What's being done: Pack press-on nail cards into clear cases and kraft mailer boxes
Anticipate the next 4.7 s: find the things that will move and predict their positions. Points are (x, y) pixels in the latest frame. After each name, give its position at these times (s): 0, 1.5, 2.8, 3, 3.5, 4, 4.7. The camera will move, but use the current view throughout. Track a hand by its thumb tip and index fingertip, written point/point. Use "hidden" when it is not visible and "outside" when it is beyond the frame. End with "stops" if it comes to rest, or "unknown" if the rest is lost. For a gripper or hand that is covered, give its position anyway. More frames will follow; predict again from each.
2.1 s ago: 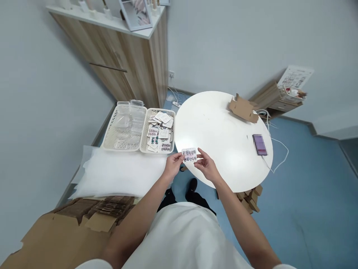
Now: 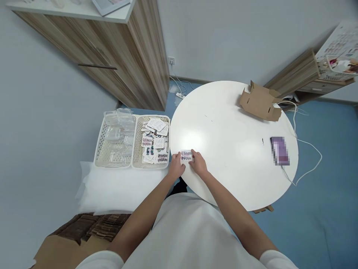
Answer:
clear hinged plastic case: hidden hidden (111, 137) (113, 135) (109, 163) (163, 216) (255, 199)
left hand: (183, 165)/(181, 152) (167, 195)/(160, 181) (113, 142)/(106, 139) (111, 141)/(107, 138) (102, 169)/(94, 163) (156, 226)/(152, 202) (254, 197)/(244, 180)
right hand: (191, 163)/(191, 151) (184, 183)/(183, 176) (116, 137)/(115, 128) (119, 137)/(118, 127) (117, 161)/(123, 154) (169, 215)/(172, 204) (271, 200)/(264, 187)

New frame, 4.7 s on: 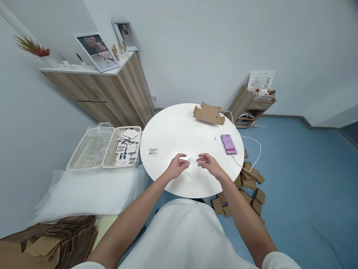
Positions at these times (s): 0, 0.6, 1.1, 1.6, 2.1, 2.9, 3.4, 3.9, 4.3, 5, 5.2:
clear hinged plastic case: (192, 167) (203, 158) (203, 159) (207, 158) (204, 159) (198, 165) (200, 166) (195, 157) stops
left hand: (190, 164)/(187, 157) (201, 169)/(199, 152) (201, 169)/(200, 152) (203, 167)/(202, 155) (198, 164)/(197, 158) (195, 171)/(192, 165) (195, 173)/(192, 168) (193, 168)/(190, 160) (193, 169)/(190, 160) (181, 174)/(179, 166) (164, 176)/(164, 170)
right hand: (199, 163)/(199, 158) (209, 163)/(210, 159) (208, 170)/(207, 161) (211, 167)/(209, 157) (210, 161)/(208, 156) (205, 170)/(204, 166) (207, 173)/(207, 166) (201, 166)/(199, 159) (200, 168)/(200, 159) (199, 166)/(204, 159) (197, 168)/(203, 163)

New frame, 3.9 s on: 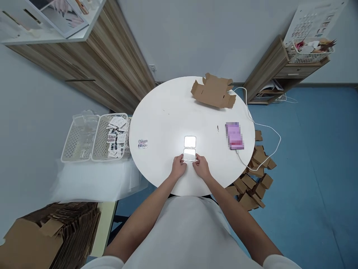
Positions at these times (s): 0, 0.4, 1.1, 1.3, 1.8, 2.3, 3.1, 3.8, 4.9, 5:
white card of purple press-on nails: (143, 143) (143, 143) (143, 143) (143, 143) (143, 144) (147, 144) (174, 162) (190, 155) (178, 160) (174, 163)
clear hinged plastic case: (190, 152) (190, 152) (189, 151) (189, 151) (189, 151) (189, 151) (189, 151) (189, 151) (178, 157) (174, 159)
left hand: (186, 165)/(184, 155) (186, 166)/(184, 154) (171, 171)/(170, 161) (152, 174)/(154, 166) (137, 152)/(134, 142) (141, 150)/(142, 139) (169, 169)/(171, 155) (186, 162)/(187, 149) (171, 164)/(172, 158) (165, 167)/(167, 160)
right hand: (195, 163)/(194, 155) (194, 166)/(195, 154) (194, 164)/(201, 155) (190, 167)/(198, 161) (146, 150)/(149, 139) (148, 150)/(149, 140) (177, 170)/(179, 156) (193, 161)/(194, 150) (182, 169)/(186, 158) (177, 173)/(182, 160)

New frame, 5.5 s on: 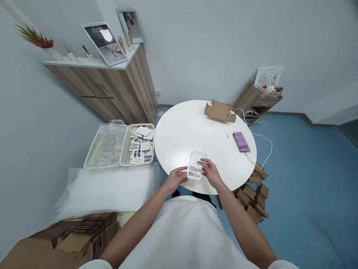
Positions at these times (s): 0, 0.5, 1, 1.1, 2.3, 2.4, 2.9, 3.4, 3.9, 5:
white card of purple press-on nails: (195, 172) (197, 172) (205, 170) (206, 170) (183, 161) (178, 159) (166, 148) stops
clear hinged plastic case: (196, 168) (197, 172) (205, 171) (206, 170) (183, 160) (178, 158) (166, 148) stops
white foam wrapping sheet: (112, 191) (112, 191) (112, 191) (112, 191) (112, 191) (112, 191) (112, 191) (112, 191) (112, 191) (122, 187)
left hand: (187, 175)/(187, 168) (189, 177)/(190, 170) (198, 174)/(197, 170) (200, 175)/(198, 172) (181, 166)/(177, 161) (175, 164)/(171, 160) (166, 154)/(161, 150) (167, 156)/(160, 151) (166, 171)/(162, 166) (141, 200)/(136, 190)
right hand: (203, 163)/(201, 160) (207, 175)/(206, 168) (213, 175)/(214, 167) (214, 175)/(214, 167) (191, 161)/(190, 157) (185, 160)/(184, 155) (169, 152)/(171, 146) (168, 155)/(172, 145) (177, 167)/(177, 157) (145, 198)/(136, 188)

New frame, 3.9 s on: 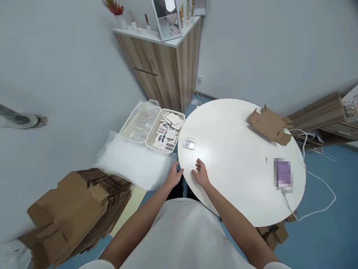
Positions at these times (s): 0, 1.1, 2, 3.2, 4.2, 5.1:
white foam wrapping sheet: (137, 162) (142, 163) (151, 172) (231, 180) (231, 171) (231, 171)
left hand: (182, 169)/(180, 162) (152, 183)/(151, 172) (156, 177)/(158, 176) (215, 180)/(210, 170) (213, 182)/(211, 172) (188, 152)/(188, 146)
right hand: (194, 171)/(198, 160) (156, 183)/(152, 170) (152, 168)/(151, 158) (251, 195)/(259, 187) (237, 188)/(239, 180) (196, 156)/(198, 149)

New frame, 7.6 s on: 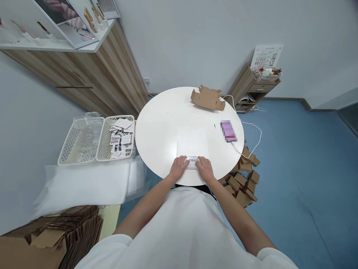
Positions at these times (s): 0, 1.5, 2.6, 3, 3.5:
white foam wrapping sheet: (192, 149) (191, 157) (192, 158) (189, 156) (184, 157)
left hand: (183, 166)/(189, 163) (177, 165)/(178, 161) (183, 161)/(185, 153) (185, 169)/(188, 160) (180, 162)/(169, 159)
right hand: (201, 167)/(196, 164) (205, 159)/(204, 155) (202, 160)/(208, 153) (198, 156)/(199, 157) (193, 161)/(192, 157)

